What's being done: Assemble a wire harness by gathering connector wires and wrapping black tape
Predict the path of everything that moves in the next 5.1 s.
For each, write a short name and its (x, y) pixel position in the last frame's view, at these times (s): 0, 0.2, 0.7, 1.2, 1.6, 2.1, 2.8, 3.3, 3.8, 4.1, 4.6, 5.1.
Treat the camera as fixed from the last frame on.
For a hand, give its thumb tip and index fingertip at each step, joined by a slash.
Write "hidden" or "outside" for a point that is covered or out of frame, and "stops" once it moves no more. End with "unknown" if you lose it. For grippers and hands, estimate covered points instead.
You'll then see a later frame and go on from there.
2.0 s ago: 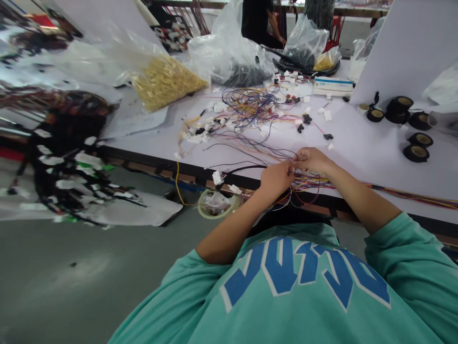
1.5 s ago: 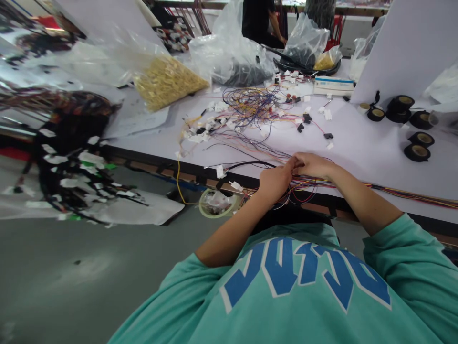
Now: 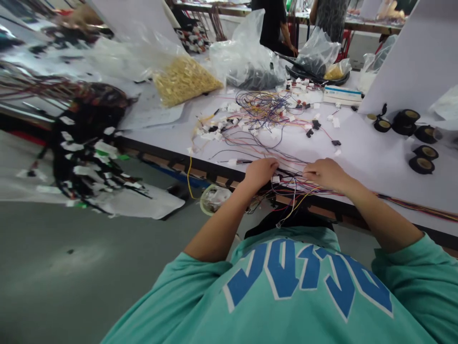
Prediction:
multicolored wire harness with green connector: (293, 181) (294, 180) (298, 183) (300, 184) (297, 183) (281, 189) (279, 188) (278, 189) (280, 191) (284, 190) (302, 184) (300, 178)
left hand: (277, 165)/(276, 168) (274, 164)/(274, 167) (273, 164)/(272, 166) (271, 164)/(272, 166) (268, 147)/(269, 156) (267, 162)/(269, 168) (272, 163)/(271, 169) (276, 165)/(271, 174) (280, 168)/(275, 177) (284, 167)/(276, 177) (250, 110)/(245, 113) (243, 138)/(241, 140)
right hand: (304, 175)/(310, 179) (315, 168)/(321, 175) (328, 181)/(331, 186) (356, 161)/(349, 170) (307, 141)/(302, 142) (283, 170)/(279, 173) (286, 172)/(287, 181) (284, 178)/(286, 185) (285, 179)/(287, 187) (285, 172)/(285, 180) (283, 155)/(275, 157) (294, 168)/(287, 164)

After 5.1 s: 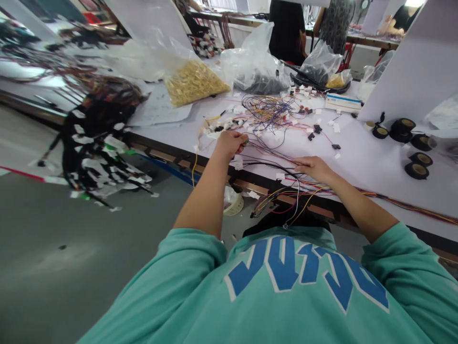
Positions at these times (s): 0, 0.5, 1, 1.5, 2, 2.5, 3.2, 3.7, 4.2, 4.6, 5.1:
multicolored wire harness with green connector: (301, 180) (299, 179) (309, 178) (328, 184) (331, 183) (333, 185) (328, 184) (321, 181) (323, 182) stops
black tape roll: (417, 171) (417, 171) (417, 171) (417, 171) (412, 171) (368, 158) (333, 161) (338, 166) (344, 171) (340, 174) (325, 150)
left hand: (247, 139)/(246, 141) (261, 131)/(260, 136) (306, 151)/(303, 157) (317, 168)/(319, 171) (327, 160)/(319, 162) (336, 158)/(329, 160) (331, 173)/(333, 175) (331, 166)/(322, 171) (322, 166)/(321, 167) (329, 169)/(321, 173) (335, 170)/(323, 168)
right hand: (295, 169)/(288, 165) (296, 171)/(289, 170) (313, 147)/(306, 144) (331, 152)/(328, 157) (411, 178)/(410, 170) (376, 161)/(368, 155) (338, 159)/(332, 158) (330, 169)/(323, 167) (330, 170)/(335, 167) (326, 171)/(329, 168) (331, 168)/(324, 166)

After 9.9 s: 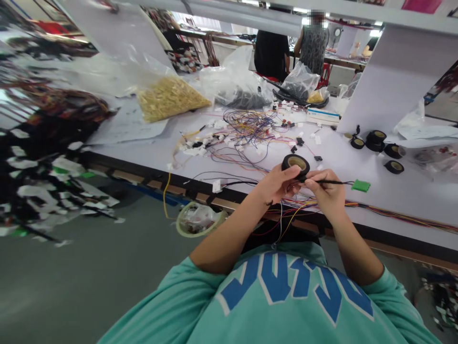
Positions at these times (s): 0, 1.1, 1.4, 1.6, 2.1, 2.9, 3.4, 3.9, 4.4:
multicolored wire harness with green connector: (304, 201) (302, 197) (317, 198) (311, 199) (305, 197) (310, 197) (319, 199) (303, 197) (318, 202)
black tape roll: (296, 167) (299, 163) (307, 189) (312, 165) (302, 163) (309, 162) (313, 182) (312, 187) (312, 192)
left hand: (304, 168)/(302, 174) (314, 163)/(313, 170) (317, 207)/(316, 179) (319, 189)/(314, 176) (317, 165)/(312, 166) (318, 167)/(313, 166) (316, 199)/(314, 183) unknown
right hand: (307, 178)/(312, 183) (311, 176)/(317, 179) (320, 168)/(326, 174) (318, 173)/(323, 177) (315, 177)/(317, 179) (317, 173)/(319, 177) (320, 173)/(323, 177) (310, 173)/(312, 177) (311, 172)/(315, 176)

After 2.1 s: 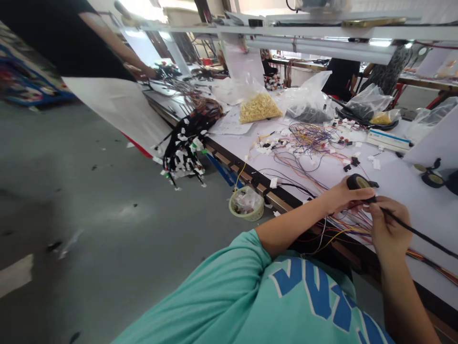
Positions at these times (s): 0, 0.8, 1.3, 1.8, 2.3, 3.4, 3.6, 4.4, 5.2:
multicolored wire harness with green connector: (354, 223) (359, 225) (370, 230) (352, 221) (368, 233) (360, 230) (352, 220) (351, 216) (344, 218)
black tape roll: (360, 186) (367, 187) (367, 210) (365, 215) (363, 220) (363, 218) (358, 218) (340, 218) (331, 216)
left hand: (380, 194)/(370, 192) (378, 196)/(369, 192) (368, 230)/(368, 211) unknown
right hand: (372, 205)/(373, 208) (374, 202)/(375, 206) (378, 202)/(380, 208) (366, 199)/(366, 204) (366, 198)/(369, 204) (352, 197)/(358, 203) (347, 195)/(351, 200) (348, 204)/(340, 195) (340, 202)/(335, 198)

